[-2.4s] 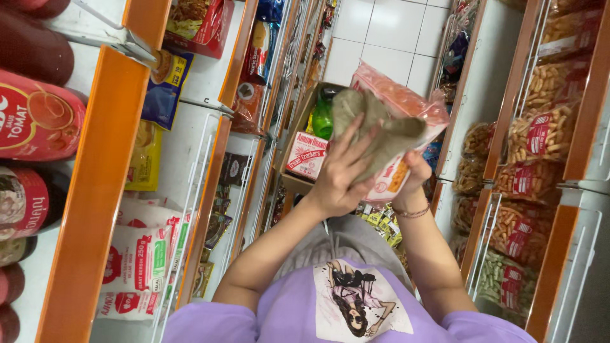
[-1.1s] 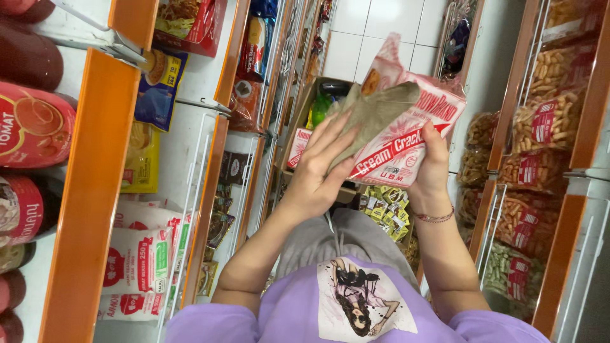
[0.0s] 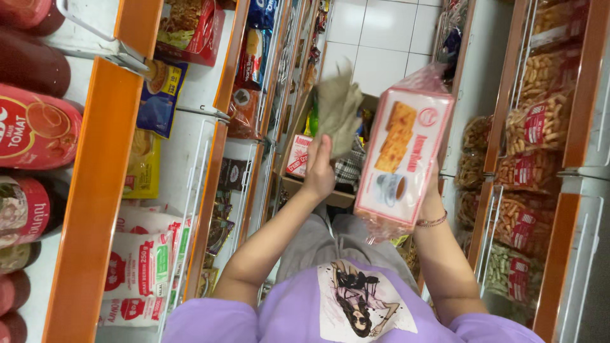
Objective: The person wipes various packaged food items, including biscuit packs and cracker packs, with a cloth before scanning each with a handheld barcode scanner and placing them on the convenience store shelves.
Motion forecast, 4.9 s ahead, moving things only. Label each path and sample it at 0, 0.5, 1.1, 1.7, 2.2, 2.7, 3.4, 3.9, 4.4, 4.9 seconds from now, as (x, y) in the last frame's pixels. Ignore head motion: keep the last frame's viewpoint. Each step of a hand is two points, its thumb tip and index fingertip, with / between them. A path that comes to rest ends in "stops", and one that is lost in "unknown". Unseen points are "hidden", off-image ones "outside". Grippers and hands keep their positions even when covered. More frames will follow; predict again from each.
Arrow Brand cream crackers pack: (403, 155) (390, 166) (412, 134) (429, 131) (418, 173) (422, 193) (410, 157) (406, 142) (397, 171) (389, 162)
olive green cloth: (336, 110) (359, 98) (396, 134) (330, 146) (310, 141) stops
checkered cloth: (349, 167) (349, 167) (349, 167) (349, 167) (349, 167) (346, 154) (383, 190) (400, 176) (340, 130) (350, 129)
left hand: (325, 135)/(342, 119) (367, 147)/(356, 95) (384, 180)/(402, 159) (331, 163)/(336, 156) (332, 160)/(326, 143) (363, 151)/(346, 146) (371, 226)/(393, 190) (398, 218)/(428, 179) (344, 131)/(367, 128) (367, 148)/(346, 96)
right hand: (424, 143)/(386, 127) (410, 160)/(384, 137) (429, 145)/(400, 111) (468, 134)/(447, 108) (449, 173)/(434, 156) (454, 196)/(441, 179) (435, 163)/(418, 138) (434, 156)/(405, 139) (426, 158)/(398, 142) (391, 162)/(400, 137)

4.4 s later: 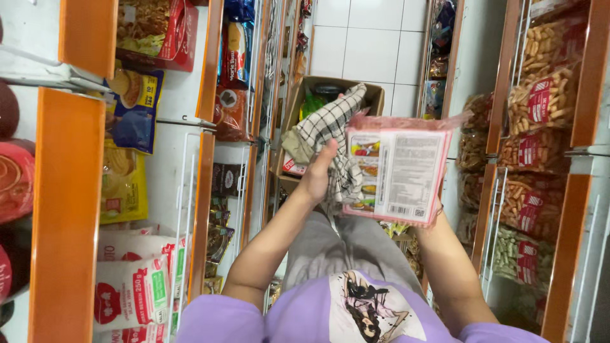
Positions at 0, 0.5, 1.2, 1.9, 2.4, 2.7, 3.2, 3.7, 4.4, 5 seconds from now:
Arrow Brand cream crackers pack: (396, 171) (387, 163) (397, 141) (401, 164) (376, 160) (417, 132) (435, 113) (409, 106) (397, 117) (400, 110)
checkered cloth: (332, 133) (341, 136) (341, 180) (370, 153) (320, 130) (383, 119) (354, 123) (349, 120) stops
left hand: (336, 137)/(360, 130) (362, 154)/(334, 101) (371, 211)/(344, 156) (382, 179)/(374, 126) (342, 138)/(345, 108) (398, 160)/(391, 100) (362, 147)/(353, 113) (387, 142)/(373, 110) (347, 109)/(358, 112) (345, 101)/(318, 100)
right hand: (426, 157)/(395, 139) (389, 164)/(397, 135) (423, 145)/(397, 129) (420, 180)/(394, 149) (429, 164)/(404, 125) (431, 137)/(422, 107) (457, 120)/(450, 105) (402, 122)/(444, 109) (413, 129)/(404, 113) (410, 123)/(412, 107)

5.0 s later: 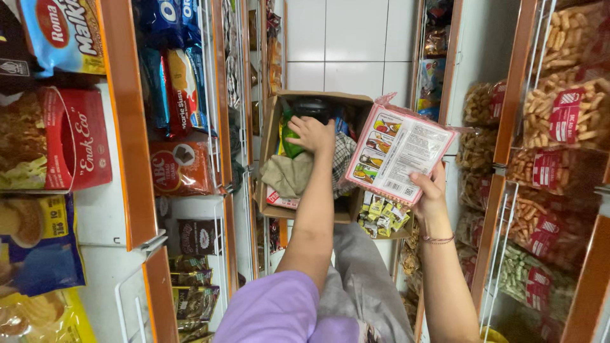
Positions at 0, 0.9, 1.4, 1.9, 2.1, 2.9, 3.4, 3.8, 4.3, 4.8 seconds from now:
Arrow Brand cream crackers pack: (400, 153) (400, 135) (401, 140) (429, 148) (424, 155) (357, 265) outside outside outside hidden
black handheld barcode scanner: (312, 110) (369, 224) (370, 236) (335, 131) (337, 132) hidden hidden hidden hidden hidden
left hand: (332, 120)/(299, 120) (374, 246)/(368, 224) (375, 260)/(369, 235) (346, 154)/(323, 131) (342, 160)/(325, 128) (364, 324)/(289, 239) outside outside unknown
right hand: (414, 174)/(415, 147) (412, 162)/(414, 127) (414, 167)/(416, 133) (434, 171)/(449, 149) (428, 178)/(449, 153) (401, 311)/(421, 244) outside outside outside unknown

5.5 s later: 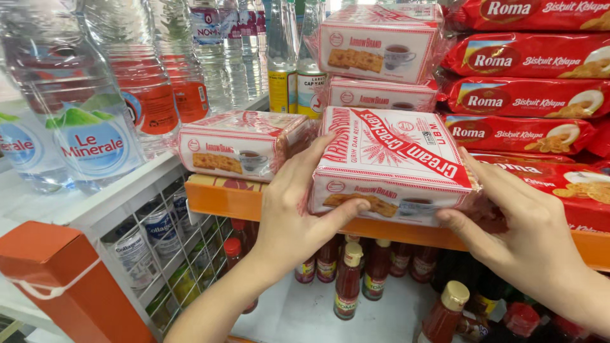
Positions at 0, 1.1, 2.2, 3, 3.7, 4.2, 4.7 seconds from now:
Arrow Brand cream crackers pack: (391, 162) (381, 162) (377, 169) hidden hidden hidden hidden
left hand: (366, 205)/(329, 133) (339, 186)/(327, 144) (337, 243)/(345, 224) outside outside outside outside
right hand: (445, 213)/(459, 149) (443, 201)/(446, 157) (433, 240)/(436, 219) outside outside outside outside

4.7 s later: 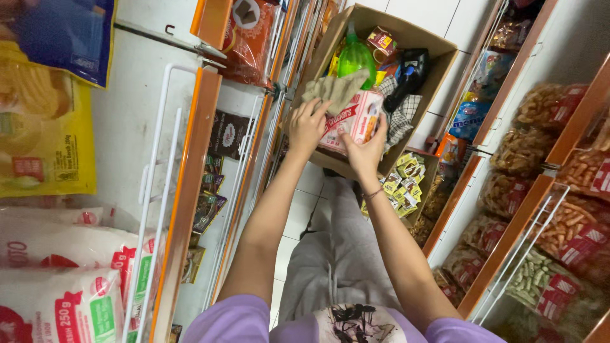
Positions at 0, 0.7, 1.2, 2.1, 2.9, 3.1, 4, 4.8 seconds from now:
Arrow Brand cream crackers pack: (351, 122) (396, 114) (420, 91) (485, 106) (470, 96) (465, 87) (459, 77) (464, 93)
olive green cloth: (332, 91) (320, 102) stops
black handheld barcode scanner: (409, 74) (409, 74) (409, 74) (412, 64) (366, 65) (383, 127) (402, 162) (389, 88)
left hand: (323, 117)/(329, 101) (352, 107)/(349, 101) (411, 117)/(396, 85) (405, 77)/(403, 68) (377, 105)/(364, 71) (390, 161)/(377, 130) (409, 195)/(403, 170) (379, 100)/(375, 78)
right hand: (344, 132)/(383, 114) (410, 136)/(412, 120) (408, 128)/(424, 99) (481, 135)/(508, 114) (480, 123)/(478, 102) (475, 114)/(464, 92) (476, 107)/(469, 80) (461, 117)/(490, 94)

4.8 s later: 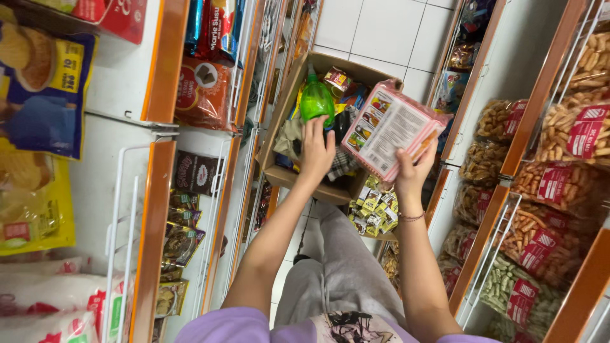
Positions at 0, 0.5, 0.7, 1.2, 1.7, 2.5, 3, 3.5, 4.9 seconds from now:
Arrow Brand cream crackers pack: (393, 131) (336, 174) (310, 241) outside hidden hidden hidden hidden hidden
left hand: (334, 136)/(328, 118) (363, 233)/(280, 173) (306, 293)/(224, 220) outside unknown
right hand: (399, 149)/(424, 126) (377, 244)/(363, 179) (334, 334)/(324, 272) outside unknown

